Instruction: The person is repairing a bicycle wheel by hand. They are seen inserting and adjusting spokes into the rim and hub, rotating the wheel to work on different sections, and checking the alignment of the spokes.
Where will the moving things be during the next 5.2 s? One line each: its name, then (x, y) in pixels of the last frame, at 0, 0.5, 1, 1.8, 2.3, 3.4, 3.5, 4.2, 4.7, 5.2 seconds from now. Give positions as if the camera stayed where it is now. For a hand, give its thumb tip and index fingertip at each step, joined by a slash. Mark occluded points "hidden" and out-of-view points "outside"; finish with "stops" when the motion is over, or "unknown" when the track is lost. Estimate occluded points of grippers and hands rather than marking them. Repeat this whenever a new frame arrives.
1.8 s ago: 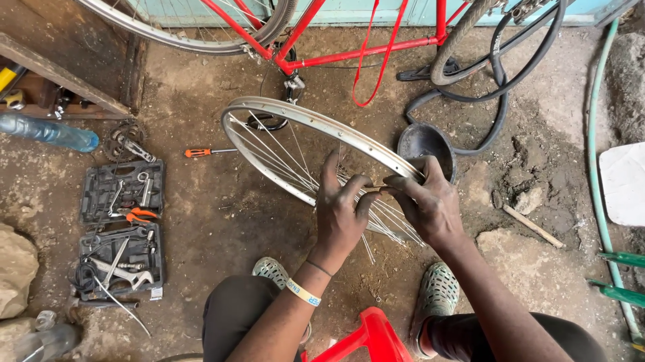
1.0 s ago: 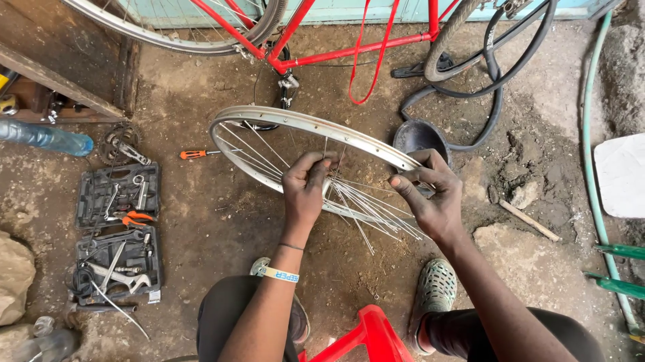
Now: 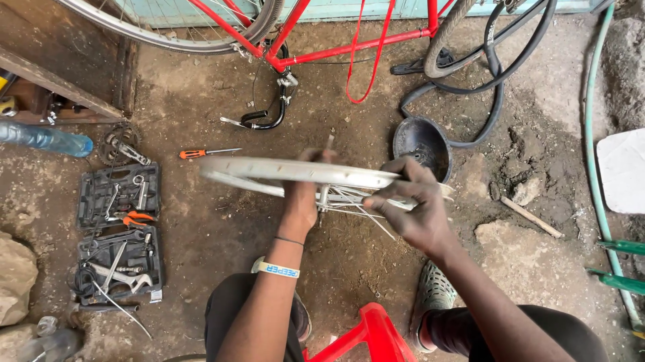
silver bicycle wheel with loose spokes: (322, 183) (322, 168) (320, 167) (325, 172) (339, 137) (381, 87) (383, 89) (369, 90) (331, 142) (308, 152)
left hand: (324, 148)/(332, 153) (336, 160)/(339, 155) (362, 164)/(355, 164) (333, 157)/(343, 156) (345, 127)/(353, 131) (444, 74)/(420, 76) (449, 76)/(426, 78) (445, 69)/(423, 71) (413, 148)/(389, 139) (385, 169)/(374, 173)
right hand: (363, 200)/(373, 201) (374, 176)/(391, 188) (369, 178)/(389, 190) (396, 165)/(384, 172) (424, 182)/(431, 182) (427, 164)/(420, 172) (420, 175)/(424, 172) (426, 138)/(431, 142) (449, 138)/(448, 131) (389, 153)/(400, 144)

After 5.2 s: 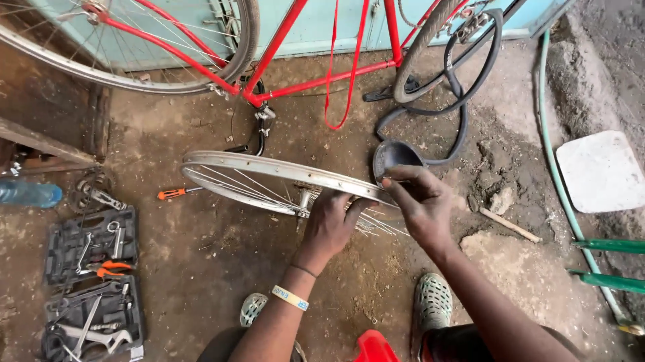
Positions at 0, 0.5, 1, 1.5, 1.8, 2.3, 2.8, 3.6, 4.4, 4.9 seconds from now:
silver bicycle wheel with loose spokes: (297, 189) (297, 177) (302, 171) (297, 169) (295, 176) (291, 179) (289, 182) (278, 189) (282, 191) (284, 214)
left hand: (373, 199)/(362, 203) (328, 180)/(337, 184) (348, 186)/(359, 191) (335, 183)/(354, 180) (337, 183)/(356, 179) (332, 195)/(353, 183) (332, 197)/(351, 185) (341, 186)/(351, 196) (338, 189)/(352, 182) (340, 183)/(349, 178)
right hand: (376, 185)/(385, 175) (393, 165)/(387, 175) (400, 149)/(392, 161) (384, 152)/(377, 165) (383, 153)/(376, 165) (381, 154)/(375, 166) (374, 156)/(370, 169) (367, 174)/(359, 169) (366, 171)/(357, 169) (361, 163)/(358, 163)

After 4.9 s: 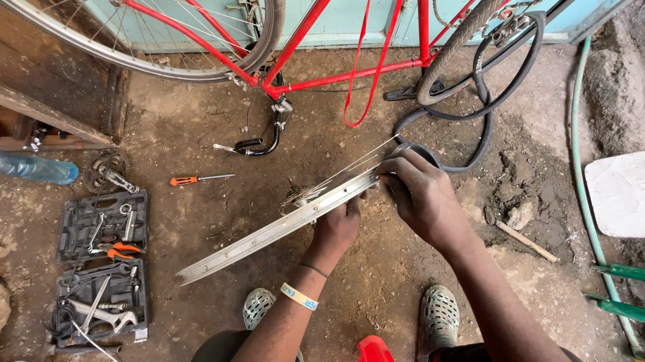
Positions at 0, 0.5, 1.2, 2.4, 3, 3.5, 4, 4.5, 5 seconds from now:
left hand: (354, 190)/(364, 185) (354, 193)/(364, 188) (358, 193)/(365, 180) (362, 197)/(368, 184) (363, 197)/(370, 183) (364, 190)/(374, 180) (366, 185)/(373, 179) (374, 190)/(381, 185) (372, 190)/(379, 184)
right hand: (380, 174)/(377, 174) (375, 172)/(374, 174) (382, 177)/(379, 177) (379, 177)/(389, 177) (380, 178)/(387, 181) (382, 183)/(385, 175) (385, 181)/(386, 178) (386, 185)/(387, 180) (391, 189)/(392, 181)

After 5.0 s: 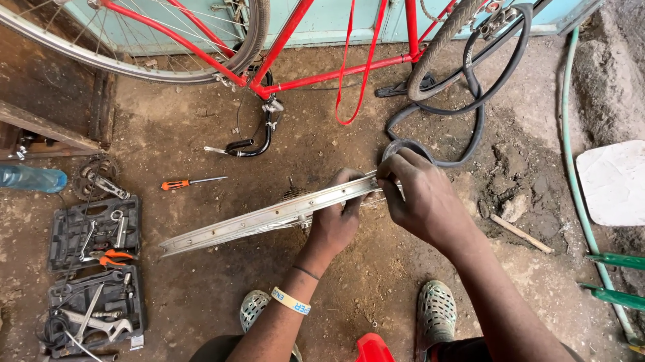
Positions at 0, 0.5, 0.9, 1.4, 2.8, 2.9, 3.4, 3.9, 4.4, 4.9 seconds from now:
silver bicycle wheel with loose spokes: (286, 213) (287, 212) (285, 212) (282, 208) (284, 201) (283, 198) (275, 185) (274, 196) (279, 206) (282, 211)
left hand: (363, 189)/(370, 183) (363, 190)/(371, 183) (363, 193)/(369, 186) (356, 190)/(361, 182) (359, 171)/(363, 170) (355, 171)/(359, 171) (346, 164)/(356, 170) (356, 174)/(363, 174) (365, 187)/(373, 184) (367, 186)/(370, 181)
right hand: (382, 187)/(382, 179) (379, 185)/(378, 183) (376, 188)/(379, 182) (372, 183)/(372, 179) (375, 169)/(372, 161) (372, 168)/(367, 163) (365, 169)/(356, 165) (368, 168)/(369, 172) (376, 183)/(381, 178) (369, 190)/(375, 171)

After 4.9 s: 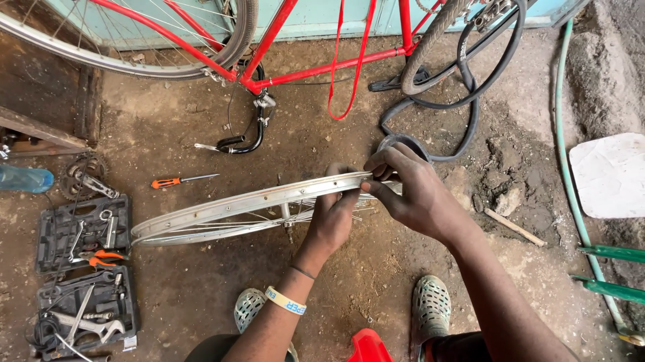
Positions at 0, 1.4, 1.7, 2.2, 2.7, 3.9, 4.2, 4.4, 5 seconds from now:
silver bicycle wheel with loose spokes: (272, 209) (292, 216) (282, 213) (294, 204) (299, 204) (310, 199) (318, 208) (317, 212) (323, 222)
left hand: (359, 183)/(362, 177) (332, 156)/(336, 143) (330, 156)/(331, 147) (329, 170)/(334, 165) (334, 165)/(341, 159) (326, 196)/(318, 218) (337, 198)/(327, 220) (339, 201)/(329, 225) (348, 220)/(337, 241)
right hand: (361, 186)/(367, 167) (356, 143)/(379, 156) (344, 152)/(363, 163) (348, 168)/(368, 167) (352, 168)/(371, 170) (324, 229)/(325, 227) (330, 224)/(337, 214) (324, 254)/(319, 237) (363, 171)/(352, 177)

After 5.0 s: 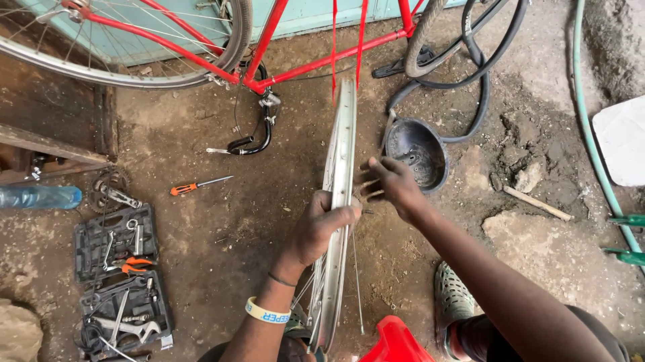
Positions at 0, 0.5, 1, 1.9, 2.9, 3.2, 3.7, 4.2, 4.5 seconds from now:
silver bicycle wheel with loose spokes: (336, 213) (344, 215) (336, 213) (333, 213) (318, 214) (344, 221) (342, 221) (342, 220) (331, 218)
left hand: (358, 208)/(350, 230) (364, 218)/(354, 236) (358, 207)/(348, 223) (348, 203)/(339, 219) (320, 183)/(317, 210) (362, 210)/(351, 230) (362, 207)/(354, 228) (362, 206)/(353, 226) (354, 194)/(346, 216)
right hand: (371, 159)/(362, 166) (366, 219)/(361, 211) (354, 247)/(353, 248) (349, 251)/(336, 239) (351, 218)/(350, 223) (377, 168)/(384, 161) (371, 169)/(380, 155) (370, 181)/(357, 181) (356, 264)/(341, 260)

